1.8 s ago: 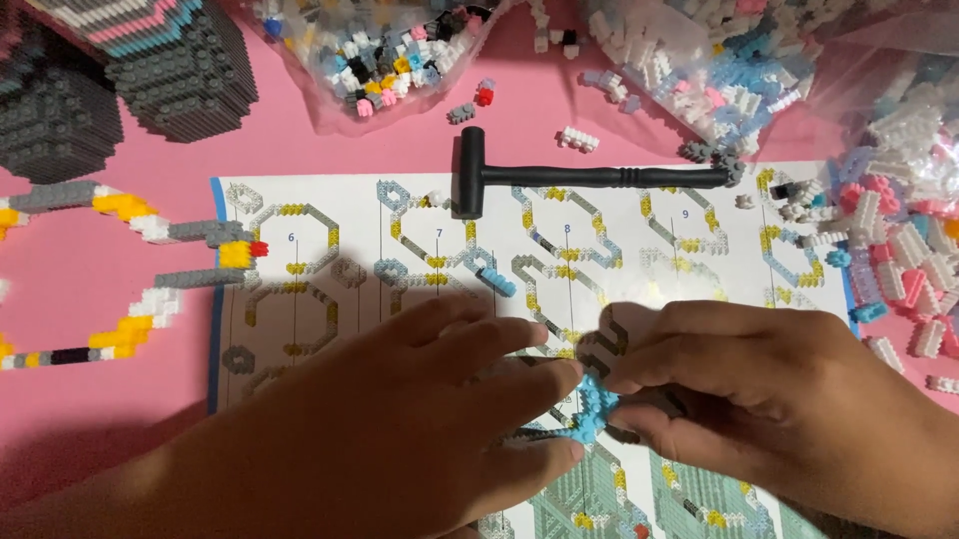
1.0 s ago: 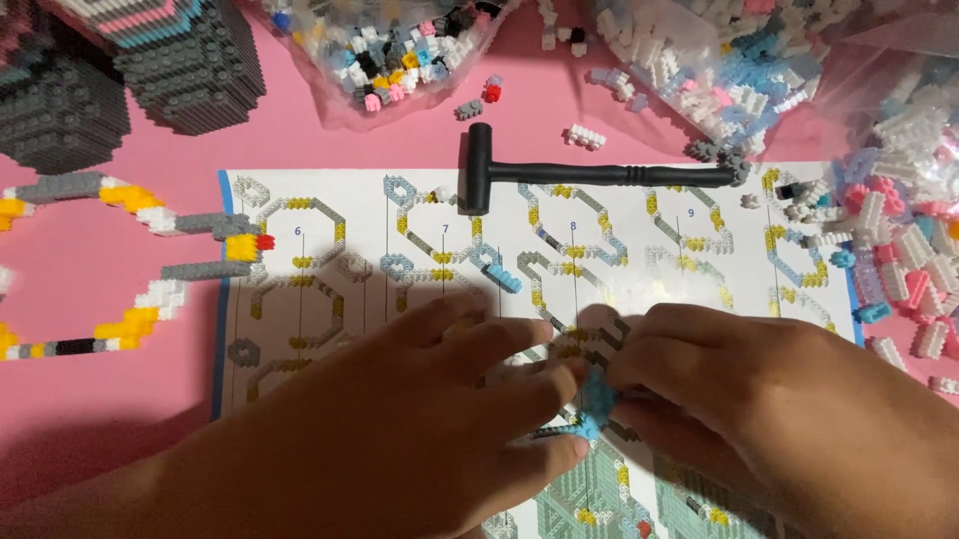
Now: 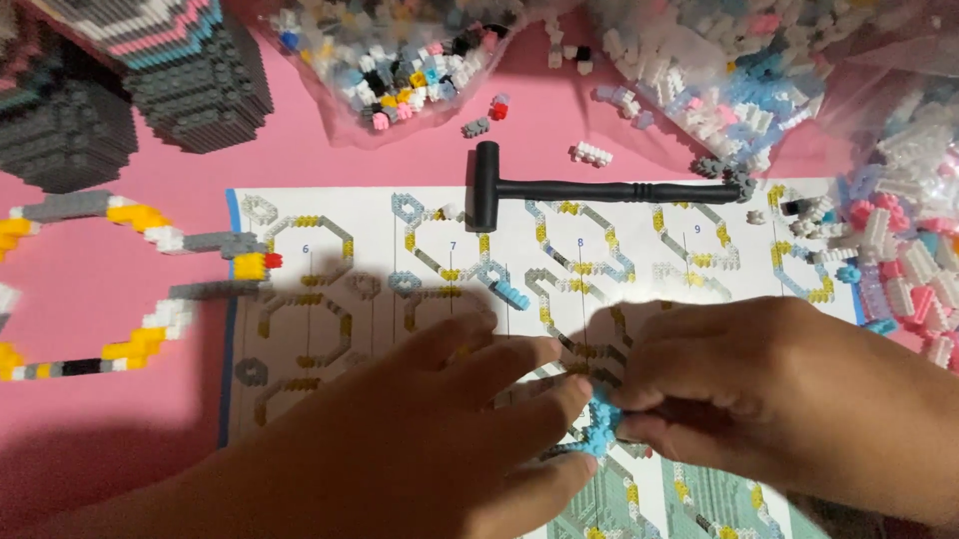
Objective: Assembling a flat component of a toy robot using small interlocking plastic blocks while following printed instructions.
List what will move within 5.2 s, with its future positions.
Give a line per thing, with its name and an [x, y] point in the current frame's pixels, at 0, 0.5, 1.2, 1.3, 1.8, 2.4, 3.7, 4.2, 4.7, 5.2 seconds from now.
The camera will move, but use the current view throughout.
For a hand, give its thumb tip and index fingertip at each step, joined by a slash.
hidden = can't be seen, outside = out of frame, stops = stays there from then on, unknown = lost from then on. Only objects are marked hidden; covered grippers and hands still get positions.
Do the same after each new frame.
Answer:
block ring with light blue ends: [581, 437] [421, 411] [408, 415] [406, 421] [373, 402] [380, 403] [370, 394] stops
small light blue block piece: [608, 410] [609, 400] [615, 405] [622, 395] [617, 386] [598, 380] [548, 377] stops
left hand: [559, 467]/[569, 462] [577, 422]/[590, 409] [518, 448]/[496, 427] [507, 449]/[470, 441] [468, 446]/[464, 393] [495, 399]/[458, 406] [470, 353]/[453, 403] [462, 356]/[454, 402] stops
right hand: [626, 438]/[635, 419] [622, 440]/[618, 405] [636, 419]/[652, 422] [624, 423]/[673, 427] [640, 400]/[643, 404] [621, 409]/[596, 360] [585, 405]/[563, 378] [576, 410]/[567, 382] [568, 414]/[560, 386] [570, 412]/[563, 391]

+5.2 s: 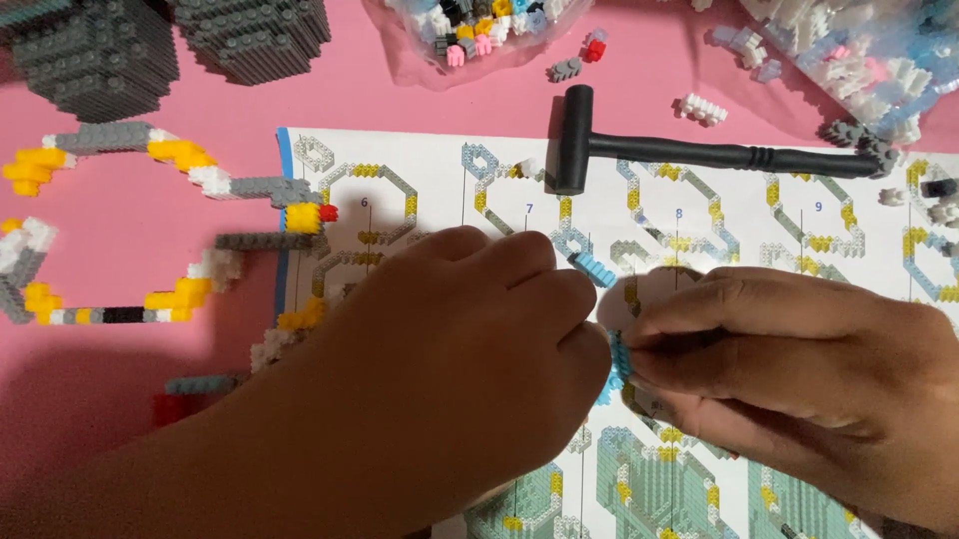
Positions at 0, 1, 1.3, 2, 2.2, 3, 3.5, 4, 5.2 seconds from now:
small black toy hammer: [691, 154] [691, 154] [691, 154] [691, 154] [691, 154] [786, 231] [805, 307] [707, 302] [705, 152]
block ring with light blue ends: [426, 362] [423, 358] [416, 359] [409, 359] [409, 362] [399, 360] [396, 361] [396, 362] [446, 379]
small light blue block piece: [622, 356] [610, 358] [607, 359] hidden hidden [609, 349] [607, 349] [595, 350] [643, 338]
left hand: [527, 328]/[524, 374] [556, 329]/[552, 363] [550, 362]/[549, 356] [543, 381]/[578, 376] [543, 382]/[561, 388] [565, 412]/[583, 331] [570, 414]/[580, 329] [568, 412]/[580, 330] [508, 281]/[483, 345]
right hand: [653, 401]/[648, 377] [659, 404]/[633, 360] [647, 372]/[624, 346] [702, 274]/[678, 285] [700, 277]/[678, 284] [866, 160]/[865, 130] [776, 242]/[792, 215] [783, 231]/[790, 207] [625, 385]/[608, 290]

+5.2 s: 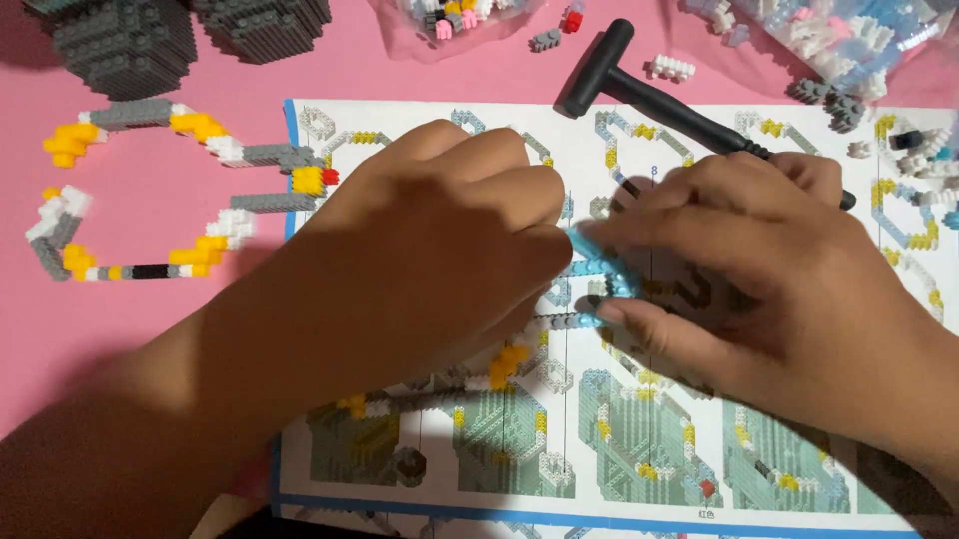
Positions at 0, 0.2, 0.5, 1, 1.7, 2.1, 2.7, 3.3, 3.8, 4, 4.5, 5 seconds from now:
block ring with light blue ends: [442, 322] [456, 317] [457, 321] [466, 314] [465, 313] [462, 330] [525, 334] [594, 386] [614, 412] [632, 418] [651, 427] [658, 428]
small light blue block piece: [623, 280] [633, 265] [639, 271] [650, 282] [670, 302] [672, 325] hidden hidden [835, 439] [850, 446] [869, 426] [888, 406]
left hand: [499, 234]/[475, 288] [512, 253]/[488, 280] [541, 236]/[538, 233] [520, 179]/[565, 165] [441, 223]/[424, 203] [467, 239]/[442, 263] [380, 95]/[359, 151] [404, 187]/[344, 208] [420, 169]/[383, 198] [447, 204]/[398, 221] [487, 244]/[435, 260] [542, 304]/[510, 299]
right hand: [609, 328]/[591, 237] [618, 305]/[621, 231] [632, 278]/[622, 240] [629, 277]/[619, 237] [704, 245]/[654, 250] [773, 207]/[690, 217] [655, 318]/[687, 327] [642, 334]/[667, 289] [646, 348]/[654, 308] [649, 351]/[651, 314] [650, 358]/[650, 328] [717, 229]/[647, 267]

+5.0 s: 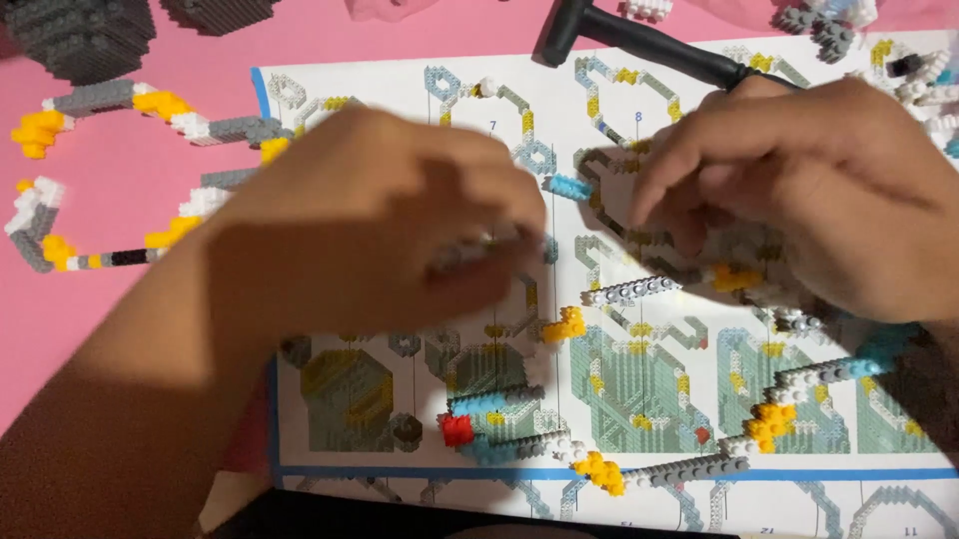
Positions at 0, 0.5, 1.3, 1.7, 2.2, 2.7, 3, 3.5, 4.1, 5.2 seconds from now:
block ring with light blue ends: [659, 377] [620, 356] [507, 319] [460, 358] [433, 378] [453, 400] [466, 410] [480, 434] [475, 446] [474, 452]
small light blue block piece: [896, 338] [846, 322] [719, 354] [677, 396] hidden hidden hidden hidden hidden hidden
left hand: [534, 261]/[502, 259] [503, 362]/[550, 293] [519, 272]/[533, 221] [490, 280]/[490, 273] [472, 310]/[464, 298] [547, 355]/[504, 317] [531, 361]/[497, 342] [527, 370]/[496, 356] [499, 379]/[510, 364] [487, 383]/[515, 365]
right hand: [714, 170]/[643, 218] [900, 3]/[767, 81] [874, 4]/[743, 75] [697, 160]/[644, 185] [674, 477]/[636, 393] [676, 498]/[655, 402] [670, 500]/[646, 403] [678, 499]/[661, 413] [666, 479]/[619, 418] [680, 479]/[634, 415]

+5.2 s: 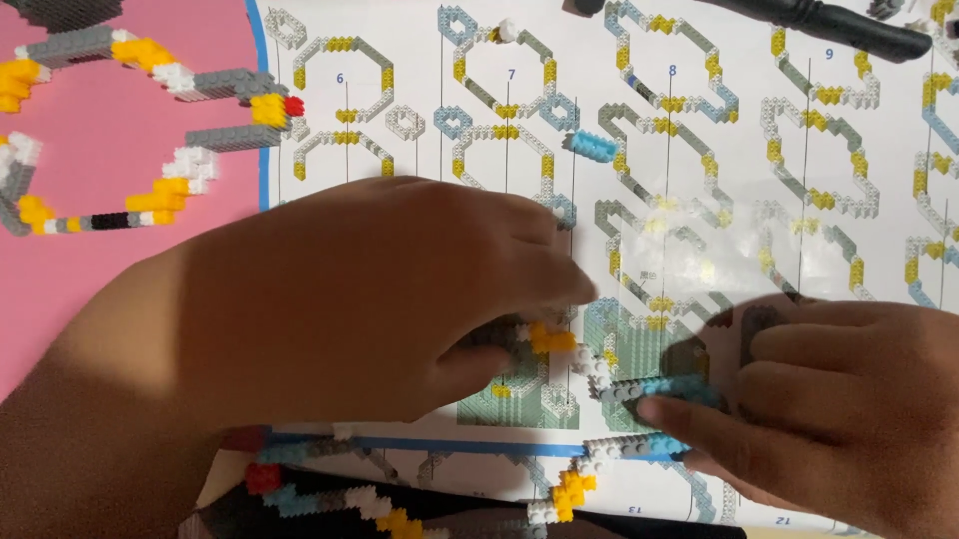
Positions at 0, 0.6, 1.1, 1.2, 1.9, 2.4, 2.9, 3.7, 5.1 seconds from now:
block ring with light blue ends: [477, 428] [476, 430] [485, 441] [486, 441] [486, 443] [493, 448] [499, 454] [509, 463] [551, 468]
left hand: [493, 357]/[524, 338] [499, 343]/[509, 333] [494, 364]/[499, 355] [493, 365]/[504, 358] [490, 364]/[497, 346] [484, 351]/[482, 357] [470, 342]/[467, 361] [442, 346]/[460, 384] [457, 359]/[460, 384]
right hand: [693, 466]/[648, 397] [687, 467]/[617, 388] [685, 481]/[636, 408] [689, 491]/[637, 412] [697, 487]/[625, 395] [685, 497]/[633, 399] [684, 496]/[627, 397] [685, 506]/[626, 393] [685, 512]/[642, 400]

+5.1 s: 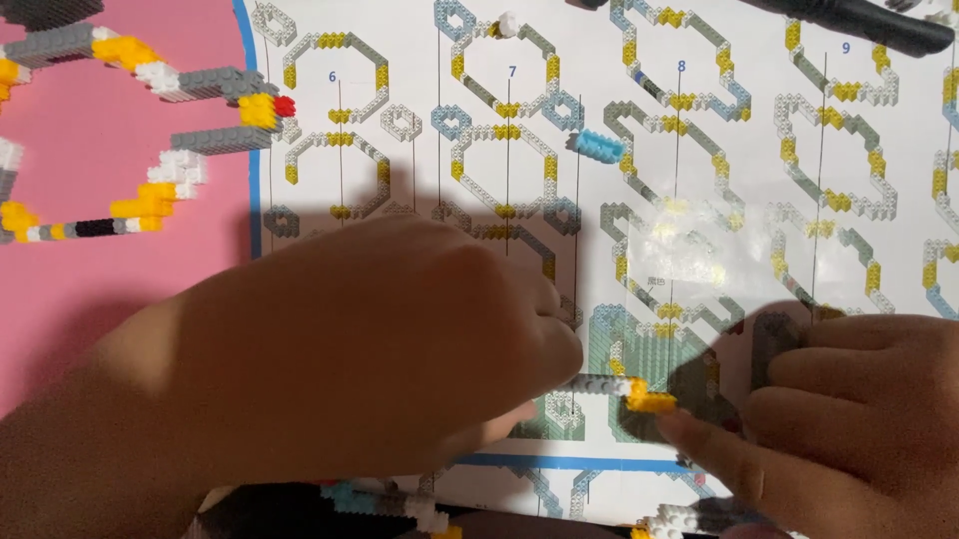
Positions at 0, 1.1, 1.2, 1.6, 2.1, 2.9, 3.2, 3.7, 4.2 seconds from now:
block ring with light blue ends: [557, 479] [580, 491] [580, 491] [583, 493] [602, 499] [604, 497] [605, 503] stops
left hand: [460, 365]/[462, 392] [496, 416]/[471, 391] [512, 454]/[483, 391] [477, 457]/[502, 376] [473, 485]/[513, 379] [475, 438]/[425, 349] [480, 456]/[494, 370] [488, 459]/[481, 376] [488, 462]/[418, 377]
right hand: [698, 525]/[652, 407] [685, 488]/[659, 411] [685, 489]/[661, 412] [697, 492]/[668, 418] [700, 493]/[692, 433] [697, 485]/[697, 423] [697, 489]/[696, 434] [701, 484]/[729, 445] [700, 495]/[824, 454]

